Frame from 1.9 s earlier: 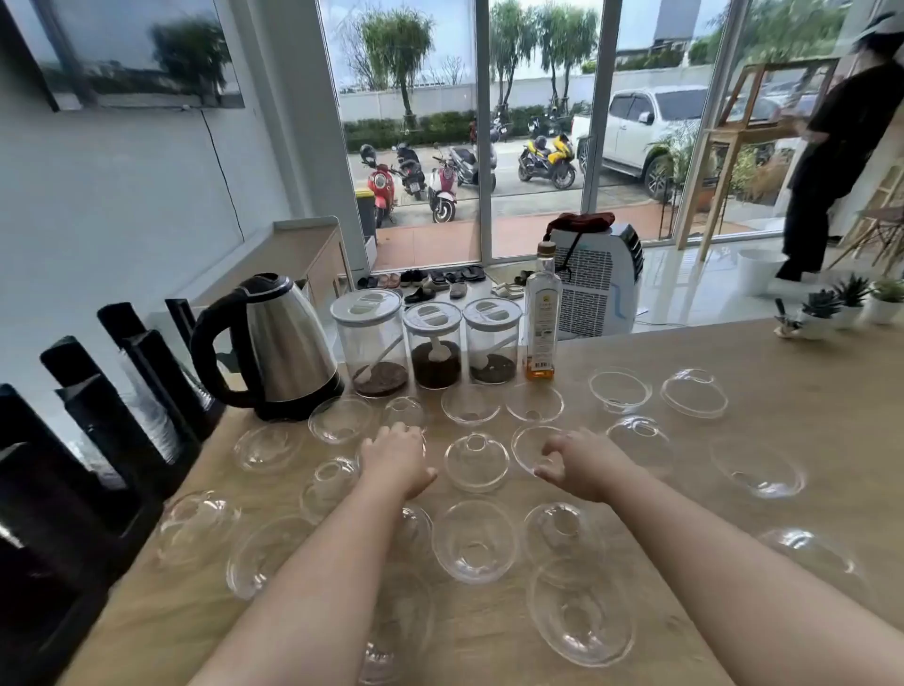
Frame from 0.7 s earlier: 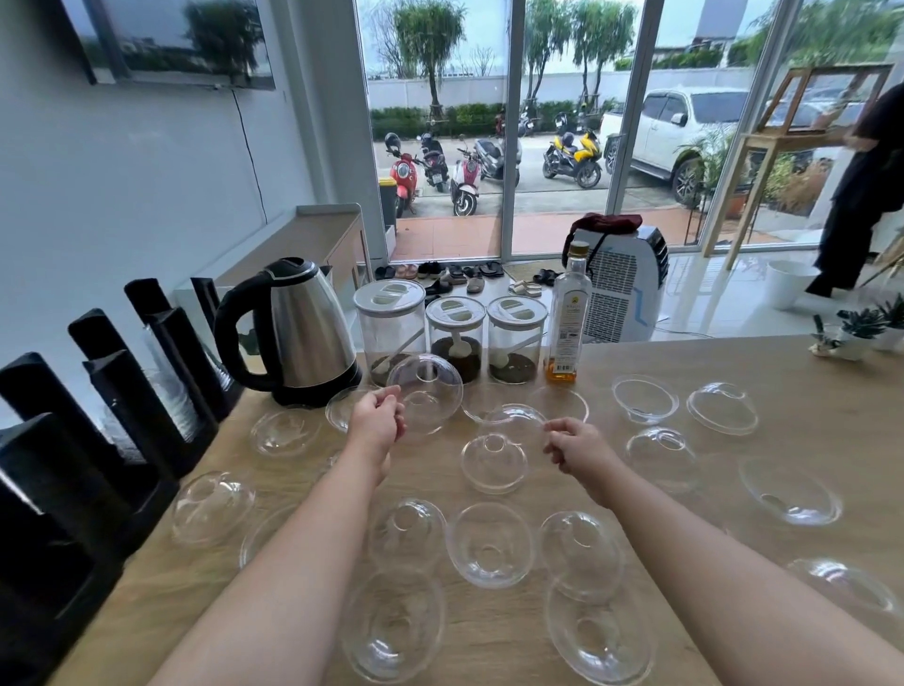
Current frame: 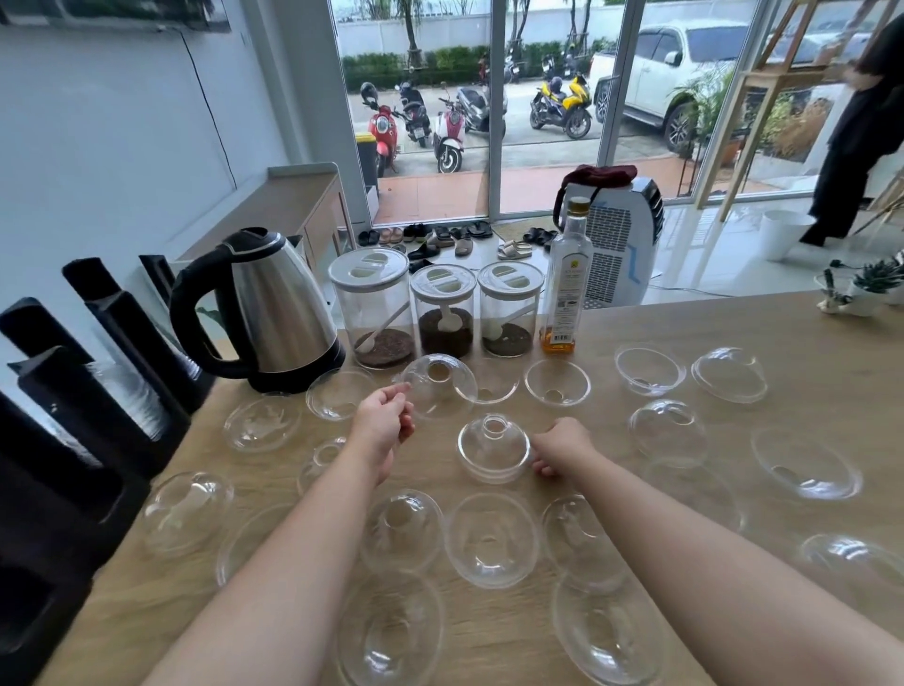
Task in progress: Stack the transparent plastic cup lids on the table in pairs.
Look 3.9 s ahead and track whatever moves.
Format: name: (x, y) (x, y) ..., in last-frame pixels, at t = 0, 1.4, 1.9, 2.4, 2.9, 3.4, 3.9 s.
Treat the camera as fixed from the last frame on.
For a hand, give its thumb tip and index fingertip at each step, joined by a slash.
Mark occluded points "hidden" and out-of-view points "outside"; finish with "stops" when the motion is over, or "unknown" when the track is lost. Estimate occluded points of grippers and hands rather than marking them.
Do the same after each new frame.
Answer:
clear plastic dome lid: (435, 386) (493, 442) stops
clear plastic dome lid: (557, 382) (557, 382) (557, 382) (557, 382) (556, 382) (556, 352) (510, 427)
clear plastic dome lid: (489, 382) (489, 382) (489, 382) (489, 382) (488, 378) (448, 339) (437, 378)
left hand: (401, 396)/(413, 386) (467, 453)/(467, 444) (456, 447)/(461, 449) (457, 395)/(471, 376) (460, 382)/(468, 384) (425, 348)/(430, 340) (408, 400)/(414, 387)
right hand: (529, 439)/(537, 450) (527, 449)/(525, 444) (538, 441)/(537, 445) (567, 403)/(561, 388) (566, 397)/(561, 399) (590, 356)/(581, 337) (550, 437)/(539, 423)

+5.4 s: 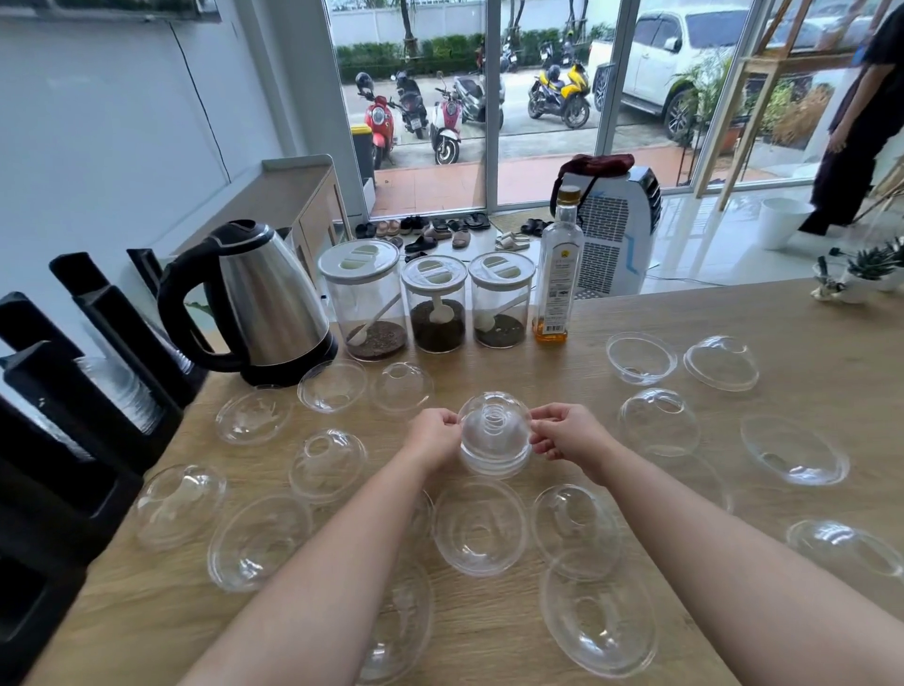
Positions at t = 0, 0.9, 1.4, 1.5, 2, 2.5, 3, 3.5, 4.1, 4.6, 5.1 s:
clear plastic dome lid: (403, 386) (403, 386) (403, 386) (403, 386) (403, 386) (390, 393) (405, 348) (484, 384) (487, 431) stops
clear plastic dome lid: (332, 386) (332, 386) (332, 386) (332, 386) (332, 386) (334, 385) (345, 348) (392, 364) (408, 390) (414, 394) (473, 384)
left hand: (465, 429)/(470, 432) (462, 436)/(466, 427) (453, 417)/(452, 407) (430, 394)/(432, 385) (332, 391)/(333, 385) (328, 399)/(339, 400) (313, 353)/(321, 350) (354, 382)/(364, 371) (368, 401)/(380, 394) (378, 401)/(388, 394) (435, 394)/(446, 386)
right hand: (531, 424)/(525, 423) (528, 434)/(526, 431) (541, 425)/(539, 425) (546, 398)/(540, 404) (410, 380)/(405, 371) (391, 391)/(395, 378) (408, 360)/(421, 353) (475, 397)/(496, 387) (476, 433)/(489, 413) (473, 439)/(489, 414) (513, 386)/(507, 382)

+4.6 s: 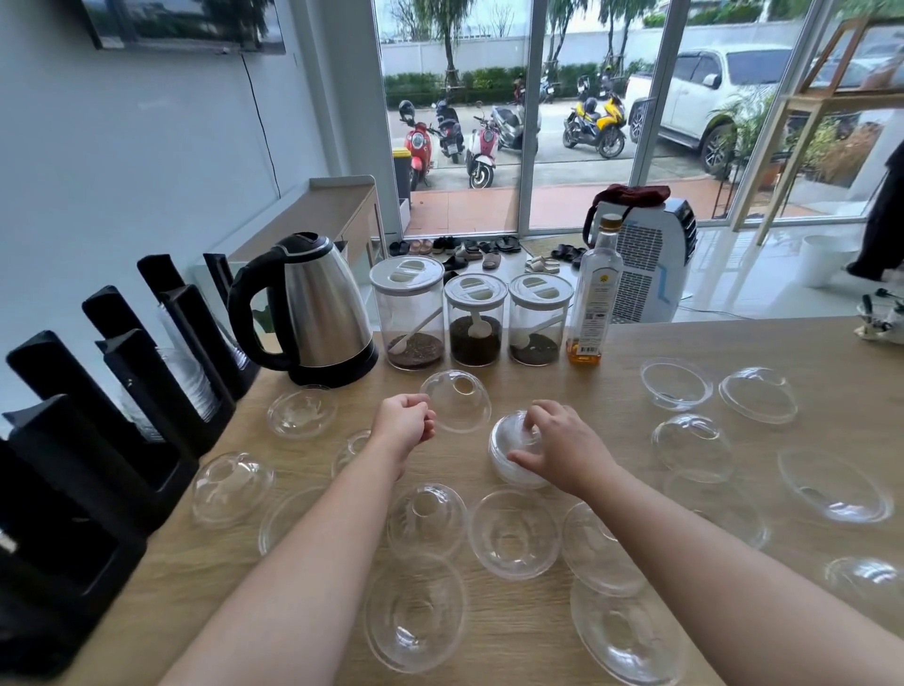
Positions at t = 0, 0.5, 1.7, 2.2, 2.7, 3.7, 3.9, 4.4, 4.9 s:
clear plastic dome lid: (455, 402) (513, 396) (530, 441) (525, 446) (525, 446) (525, 446) (525, 446) (525, 446) hidden
clear plastic dome lid: (357, 457) (357, 457) (357, 457) (357, 457) (357, 457) (414, 392) (473, 384) (529, 424) (524, 438)
clear plastic dome lid: (301, 412) (301, 412) (301, 412) (301, 412) (317, 397) (352, 363) (396, 365) (455, 384) (452, 398)
left hand: (419, 406)/(429, 400) (475, 403)/(485, 397) (493, 439)/(505, 437) (446, 401)/(463, 393) (311, 408)/(316, 398) (310, 371)/(318, 364) (349, 371)/(359, 363) (412, 389)/(423, 383) (410, 401)/(420, 395)
right hand: (509, 449)/(525, 426) (550, 400)/(544, 396) (559, 451)/(559, 442) (561, 393)/(558, 394) (392, 442)/(389, 426) (411, 402)/(424, 394) (465, 388)/(482, 384) (520, 424)/(537, 421) (515, 446)/(527, 424)

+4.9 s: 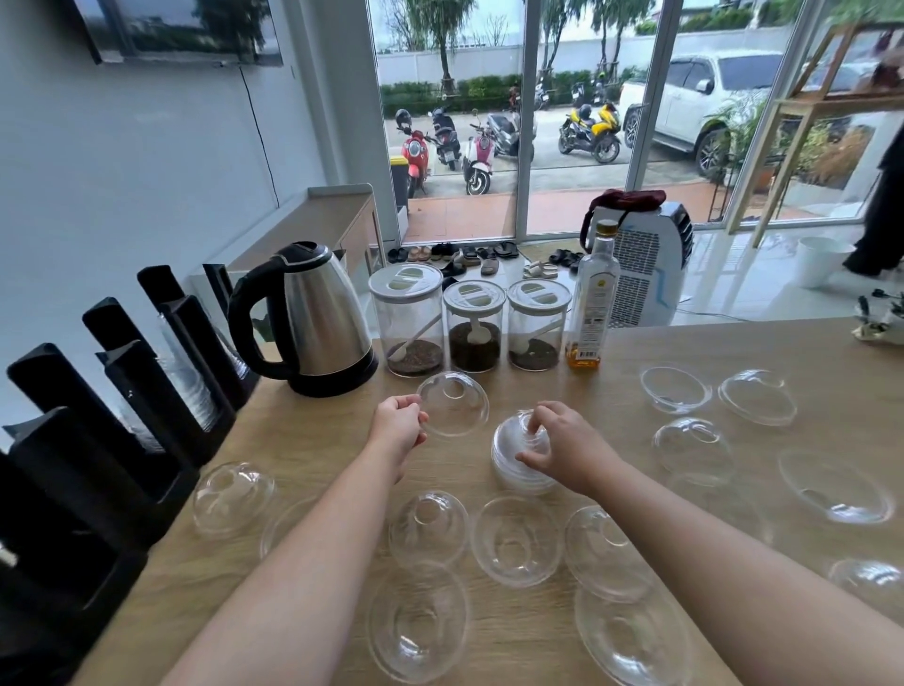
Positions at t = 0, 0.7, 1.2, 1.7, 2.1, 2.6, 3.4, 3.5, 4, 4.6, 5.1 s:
clear plastic dome lid: (452, 405) (499, 397) (530, 412) (530, 438) (529, 441) (519, 449) (519, 449) (519, 449) (519, 449) (519, 449) hidden
clear plastic dome lid: (291, 530) (291, 530) (291, 530) (291, 530) (291, 530) (295, 533) (300, 538) (299, 532) (338, 435) (524, 387) (533, 430)
clear plastic dome lid: (233, 496) (233, 496) (233, 496) (233, 496) (233, 496) (233, 496) (239, 490) (242, 490) (260, 454) (424, 378) (450, 397)
left hand: (410, 408)/(420, 402) (455, 401)/(465, 395) (489, 409)/(502, 408) (496, 435)/(506, 433) (496, 436)/(504, 438) (379, 407)/(397, 402) (225, 511)/(219, 477) (227, 509)/(219, 477) (266, 460)/(249, 463) (433, 381)/(417, 387) (461, 398)/(444, 402)
right hand: (515, 452)/(527, 430) (541, 390)/(545, 393) (565, 416)/(563, 409) (563, 441)/(563, 436) (563, 443)/(564, 439) (474, 405)/(462, 405) (327, 559)/(324, 557) (326, 543)/(326, 542) (373, 423)/(362, 424) (559, 378)/(552, 377) (574, 432)/(568, 431)

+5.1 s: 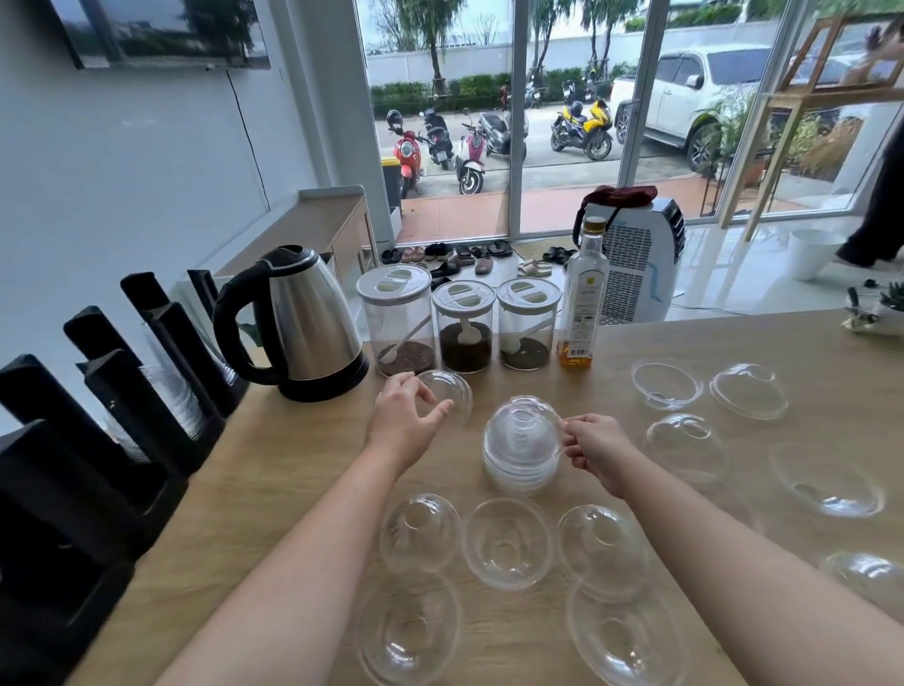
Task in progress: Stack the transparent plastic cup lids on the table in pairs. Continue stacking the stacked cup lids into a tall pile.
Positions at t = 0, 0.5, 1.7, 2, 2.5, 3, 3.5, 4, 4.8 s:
clear plastic dome lid: (439, 399) (449, 401) (522, 428) (518, 431) stops
clear plastic dome lid: (407, 627) (407, 627) (407, 627) (407, 627) (407, 627) (407, 627) (407, 627) (417, 633) (509, 401)
clear plastic dome lid: (420, 533) (420, 533) (420, 533) (420, 533) (420, 533) (420, 533) (420, 533) (413, 526) (398, 524)
left hand: (449, 400)/(433, 404) (457, 404)/(442, 409) (539, 430)/(520, 409) (485, 406)/(479, 408) (489, 431)/(488, 417) (458, 416)/(466, 400) (414, 497)/(400, 487) (404, 506)/(387, 504) (385, 496)/(378, 488)
right hand: (566, 431)/(559, 431) (562, 438)/(562, 434) (559, 430)/(555, 434) (554, 426)/(549, 431) (546, 433)/(537, 426) (557, 419)/(551, 413) (440, 526)/(447, 521) (430, 572)/(435, 563) (537, 409)/(555, 407)

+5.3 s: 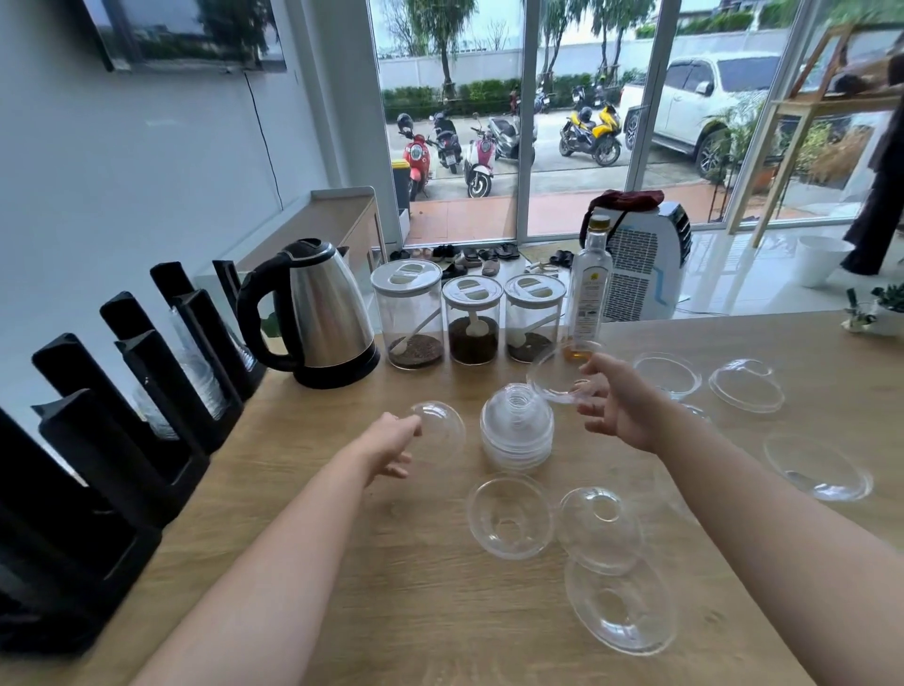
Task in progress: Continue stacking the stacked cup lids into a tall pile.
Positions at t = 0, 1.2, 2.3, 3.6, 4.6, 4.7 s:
clear plastic dome lid: (566, 372) (514, 414) hidden hidden hidden hidden
clear plastic dome lid: (431, 431) (440, 403) (518, 407) stops
clear plastic dome lid: (510, 516) (510, 516) (510, 516) (509, 517) (451, 456) (453, 447)
clear plastic dome lid: (599, 529) (599, 529) (599, 529) (602, 526) (591, 414) (578, 396)
left hand: (419, 428)/(414, 429) (434, 381)/(414, 399) (519, 374)/(485, 402) (498, 481)/(471, 479) (420, 456)/(442, 442) (416, 450)/(440, 435)
right hand: (579, 373)/(576, 377) (512, 438)/(496, 386) (550, 407)/(544, 395) (607, 489)/(595, 474) (612, 399)/(617, 401) (599, 381)/(603, 384)

